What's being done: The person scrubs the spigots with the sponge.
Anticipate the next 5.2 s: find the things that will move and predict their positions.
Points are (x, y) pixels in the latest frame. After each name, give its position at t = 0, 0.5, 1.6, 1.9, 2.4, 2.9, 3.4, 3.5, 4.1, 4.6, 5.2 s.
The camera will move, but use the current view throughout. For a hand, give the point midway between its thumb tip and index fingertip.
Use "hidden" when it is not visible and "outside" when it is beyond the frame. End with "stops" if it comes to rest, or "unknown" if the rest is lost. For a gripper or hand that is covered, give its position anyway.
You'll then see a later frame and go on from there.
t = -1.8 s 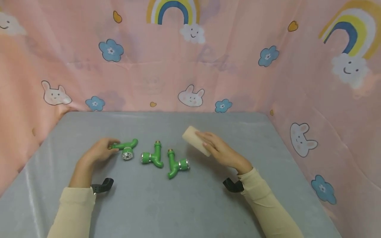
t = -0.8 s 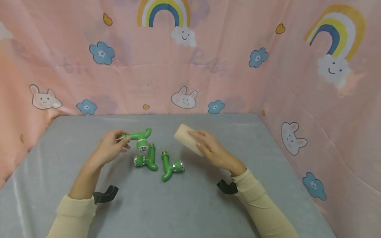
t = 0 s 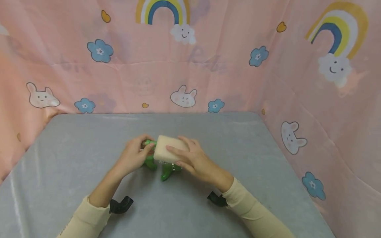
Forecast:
green spigot: (152, 144) (165, 149) (164, 149) (165, 147) (163, 149) (163, 148) (162, 147) (162, 147) (163, 149) (162, 149) (159, 150)
beige sponge: (170, 149) (191, 132) (177, 141) (189, 136) (183, 144) (184, 141) (194, 137) (187, 138) (182, 142) (182, 146) (175, 144)
right hand: (177, 154) (195, 137) (186, 145) (195, 140) (190, 148) (192, 145) (199, 142) (195, 143) (190, 146) (191, 148) (184, 148)

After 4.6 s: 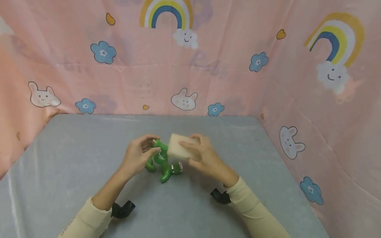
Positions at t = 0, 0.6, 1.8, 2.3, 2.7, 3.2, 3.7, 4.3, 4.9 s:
green spigot: (163, 150) (159, 152) (160, 146) (161, 149) (164, 144) (163, 142) (164, 142) (167, 145) (163, 150)
beige sponge: (183, 147) (175, 146) (189, 137) (177, 143) (181, 139) (178, 140) (188, 135) (191, 131) (180, 142)
left hand: (166, 144) (161, 140) (157, 136) (163, 139) (165, 140) (172, 149) (169, 145) (169, 149) (170, 150)
right hand: (191, 150) (184, 150) (196, 141) (185, 147) (189, 145) (188, 145) (195, 139) (197, 138) (187, 147)

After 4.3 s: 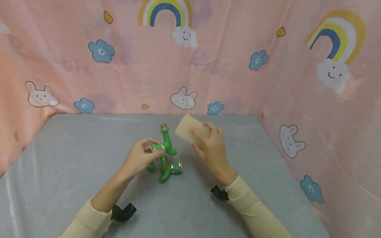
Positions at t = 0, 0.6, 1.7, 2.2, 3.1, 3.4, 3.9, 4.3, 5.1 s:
beige sponge: (190, 130) (179, 141) (180, 150) (179, 144) (180, 142) (185, 139) (184, 136) (192, 135) (181, 142)
right hand: (196, 137) (187, 146) (188, 153) (185, 145) (186, 144) (190, 142) (190, 141) (196, 139) (185, 145)

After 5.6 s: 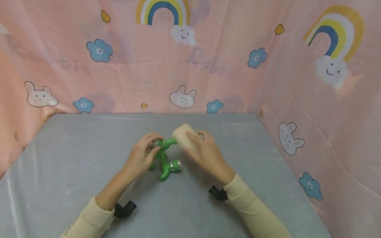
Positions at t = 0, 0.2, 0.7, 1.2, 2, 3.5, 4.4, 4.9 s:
beige sponge: (187, 139) (188, 139) (184, 142) (191, 139) (183, 137) (176, 138) (178, 138) (184, 133)
left hand: (168, 144) (168, 144) (171, 147) (171, 146) (164, 139) (172, 151) (167, 149) (163, 148)
right hand: (191, 140) (193, 140) (190, 141) (196, 140) (190, 140) (184, 143) (186, 143) (192, 139)

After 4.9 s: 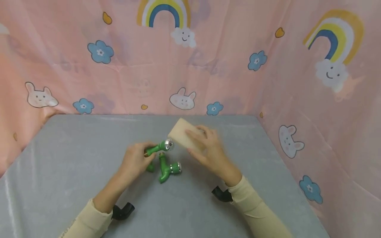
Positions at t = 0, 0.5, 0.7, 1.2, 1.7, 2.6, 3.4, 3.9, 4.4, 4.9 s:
green spigot: (161, 147) (159, 146) (162, 144) (161, 139) (162, 143) (166, 147) (167, 149) (169, 151) (162, 152) (168, 152)
beige sponge: (185, 135) (179, 141) (184, 139) (174, 150) (191, 137) (188, 135) (184, 135) (188, 131) (178, 142) (180, 137)
left hand: (163, 150) (163, 148) (162, 146) (165, 145) (162, 143) (168, 147) (168, 151) stops
right hand: (192, 141) (187, 146) (192, 143) (182, 152) (195, 141) (193, 139) (192, 139) (194, 136) (184, 146) (186, 141)

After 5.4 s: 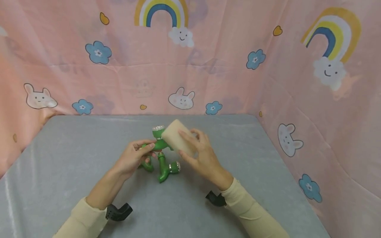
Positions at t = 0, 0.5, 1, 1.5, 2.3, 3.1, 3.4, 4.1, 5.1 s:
green spigot: (159, 142) (158, 140) (160, 143) (157, 142) (160, 145) (163, 146) (157, 150) (150, 139) (126, 138)
beige sponge: (179, 138) (185, 135) (181, 139) (177, 136) (185, 131) (188, 129) (172, 140) (187, 132) (194, 137)
left hand: (164, 144) (161, 143) (164, 148) (164, 144) (168, 151) (168, 152) (166, 150) (158, 144) (133, 144)
right hand: (185, 141) (191, 139) (188, 141) (185, 141) (191, 137) (192, 135) (182, 145) (193, 136) (200, 139)

